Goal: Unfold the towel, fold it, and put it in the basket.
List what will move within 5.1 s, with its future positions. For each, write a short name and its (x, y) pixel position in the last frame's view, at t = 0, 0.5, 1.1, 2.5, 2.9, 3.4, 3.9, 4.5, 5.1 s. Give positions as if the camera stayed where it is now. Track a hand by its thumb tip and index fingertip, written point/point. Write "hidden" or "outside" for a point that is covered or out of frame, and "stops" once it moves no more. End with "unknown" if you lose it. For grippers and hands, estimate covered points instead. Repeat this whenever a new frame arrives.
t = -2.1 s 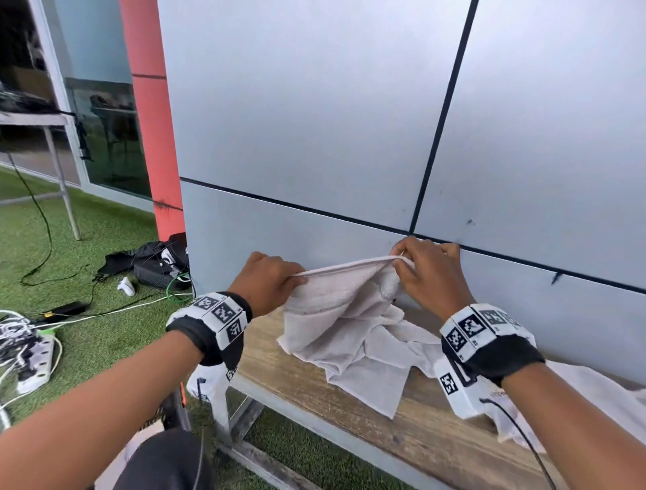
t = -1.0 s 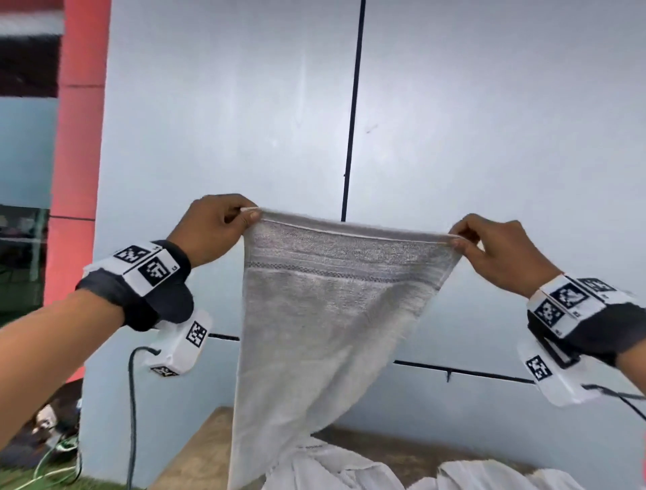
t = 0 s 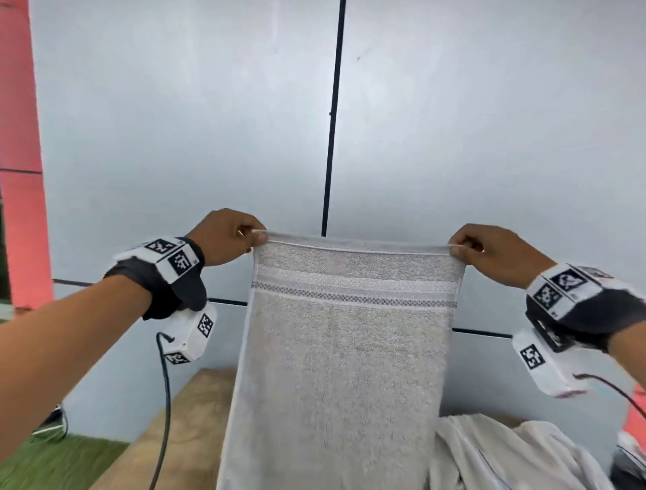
light grey towel with blue and checkered stripe: (343, 369) (322, 372) (311, 458) (338, 409) (320, 366) (307, 457) (307, 477) (311, 473) (312, 475)
left hand: (266, 234)/(265, 241) (255, 239)/(257, 241) (254, 347)/(255, 354) (267, 260)/(269, 263) (265, 229)/(266, 230) (237, 377)/(244, 374) outside outside outside
right hand: (451, 249)/(451, 253) (406, 243)/(404, 244) (403, 351)/(402, 351) (421, 275)/(420, 276) (405, 241)/(403, 240) (398, 382)/(393, 381) outside outside outside

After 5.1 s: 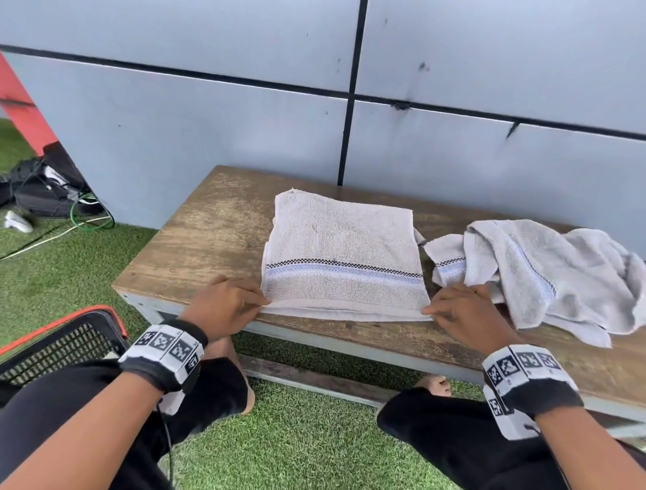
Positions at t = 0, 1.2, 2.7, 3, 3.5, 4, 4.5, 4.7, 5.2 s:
light grey towel with blue and checkered stripe: (344, 260) (343, 268) (397, 304) (379, 274) (373, 274) (367, 276) (368, 291) (369, 287) (365, 285)
left hand: (262, 313)/(268, 308) (251, 307)/(255, 297) (278, 170)/(283, 170) (295, 167)/(299, 165) (293, 239)/(296, 237) (275, 296)/(285, 289) (280, 258)/(281, 253) (278, 265)/(280, 263) (276, 303)/(281, 300)
right hand: (434, 321)/(422, 317) (419, 344)/(415, 338) (561, 228)/(559, 221) (501, 205)/(498, 196) (479, 276)/(474, 268) (455, 336)/(446, 327) (471, 287)/(469, 280) (468, 303)/(466, 295) (453, 347)/(445, 333)

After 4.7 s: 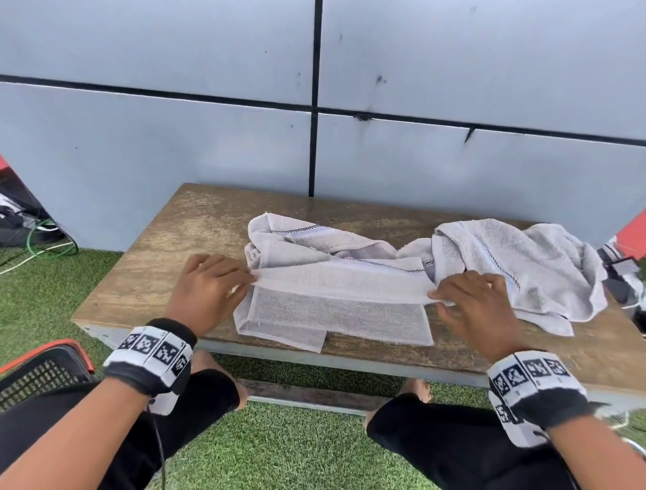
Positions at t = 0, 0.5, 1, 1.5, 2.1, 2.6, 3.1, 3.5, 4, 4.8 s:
light grey towel with blue and checkered stripe: (341, 298) (339, 295) (340, 295) (347, 278) (338, 325) (338, 329) (340, 331) (342, 330) (336, 329) (336, 325)
left hand: (248, 283)/(250, 281) (250, 322)/(255, 318) (258, 319)/(261, 316) (249, 266)/(257, 258) (254, 273)/(253, 280) (269, 278)/(267, 269) (317, 288)/(316, 294) (309, 285)/(309, 288) (285, 281)/(285, 283) (336, 317)/(336, 289)
right hand: (438, 305)/(436, 298) (429, 350)/(420, 337) (425, 338)/(418, 328) (456, 291)/(447, 280) (427, 289)/(420, 294) (413, 286)/(407, 281) (366, 290)/(361, 285) (373, 285)/(372, 287) (398, 284)/(397, 292) (359, 320)/(360, 292)

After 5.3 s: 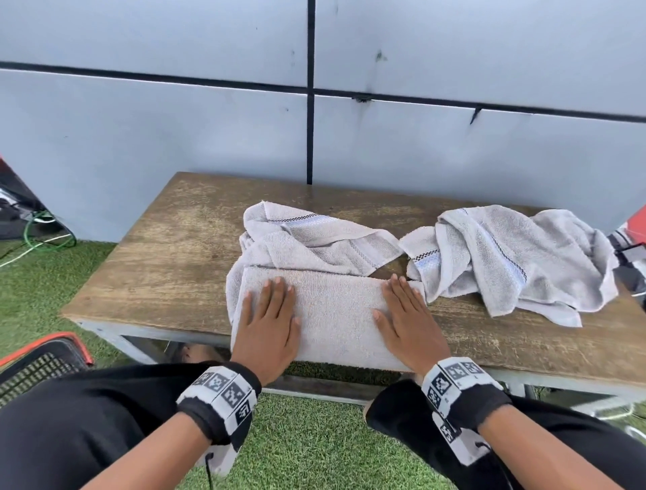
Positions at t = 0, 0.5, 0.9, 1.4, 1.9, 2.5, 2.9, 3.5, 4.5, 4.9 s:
light grey towel with blue and checkered stripe: (331, 318) (309, 308) (300, 302) (300, 302) (299, 304) (321, 294) (278, 297) (267, 299) (263, 294) (322, 305)
left hand: (298, 317)/(292, 286) (280, 294)/(266, 264) (376, 372)/(375, 330) (386, 372)/(383, 363) (382, 380)/(382, 356) (376, 336)/(363, 332) (270, 320)/(263, 326) (221, 310)/(219, 319) (219, 301)/(209, 301) (269, 246)/(267, 242)
right hand: (376, 312)/(385, 280) (351, 311)/(355, 283) (392, 280)/(390, 274) (392, 287)/(391, 284) (391, 290)/(393, 287) (413, 260)/(408, 258) (339, 255)/(326, 242) (255, 252)/(254, 250) (264, 246)/(260, 234) (370, 253)/(366, 241)

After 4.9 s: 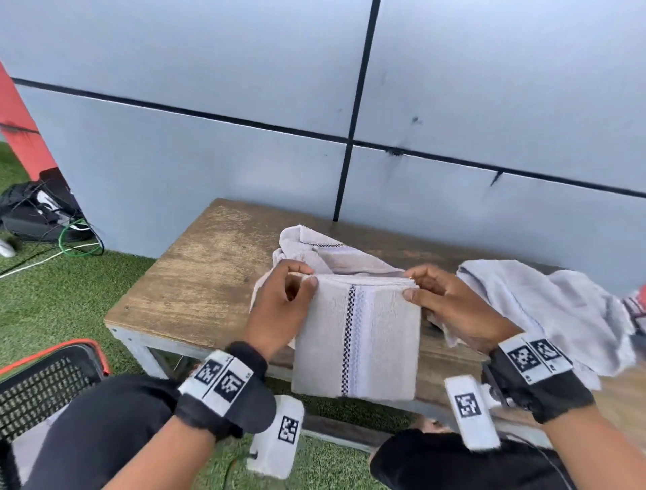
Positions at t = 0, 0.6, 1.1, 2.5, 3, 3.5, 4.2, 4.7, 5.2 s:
light grey towel with blue and checkered stripe: (356, 338) (383, 362) (384, 362) (390, 361) (380, 359) (383, 359) (387, 357) (387, 361) (391, 346)
left hand: (313, 277)/(312, 273) (355, 309)/(356, 310) (365, 315)/(364, 319) (386, 348)/(378, 316) (358, 334)/(344, 301) (345, 336)/(335, 337) (360, 340)/(348, 342) (356, 334)/(357, 330) (330, 326)/(338, 314)
right hand: (403, 293)/(400, 282) (418, 326)/(421, 321) (419, 327)/(423, 326) (405, 350)/(409, 321) (409, 348)/(410, 320) (432, 344)/(430, 352) (418, 342)/(419, 354) (424, 360)/(419, 356) (452, 329)/(437, 325)

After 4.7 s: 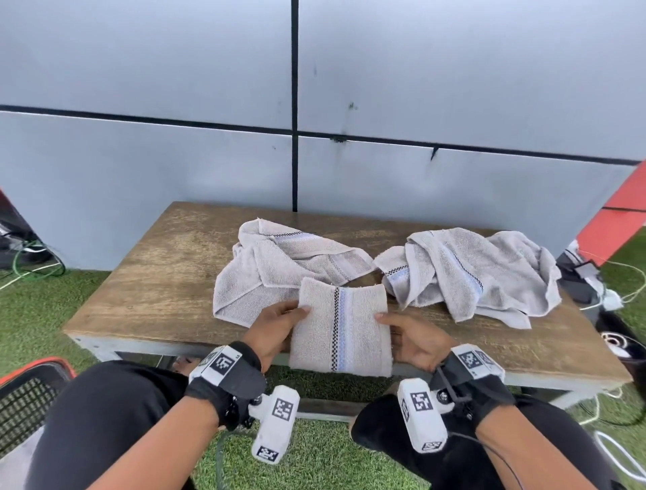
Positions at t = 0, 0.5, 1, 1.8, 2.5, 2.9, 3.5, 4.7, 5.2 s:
light grey towel with blue and checkered stripe: (341, 328) (326, 294) (207, 280) outside (50, 470) (59, 455) (58, 456) (76, 452) (76, 452)
left hand: (310, 308)/(311, 305) (268, 296)/(275, 285) (85, 302)/(106, 278) outside outside outside (6, 467)/outside outside outside
right hand: (373, 323)/(370, 320) (373, 284)/(363, 283) (261, 257)/(250, 259) outside (43, 435)/(47, 441) (55, 421)/(53, 427) (37, 441)/(35, 420) outside/(10, 404) (68, 324)/(83, 323)

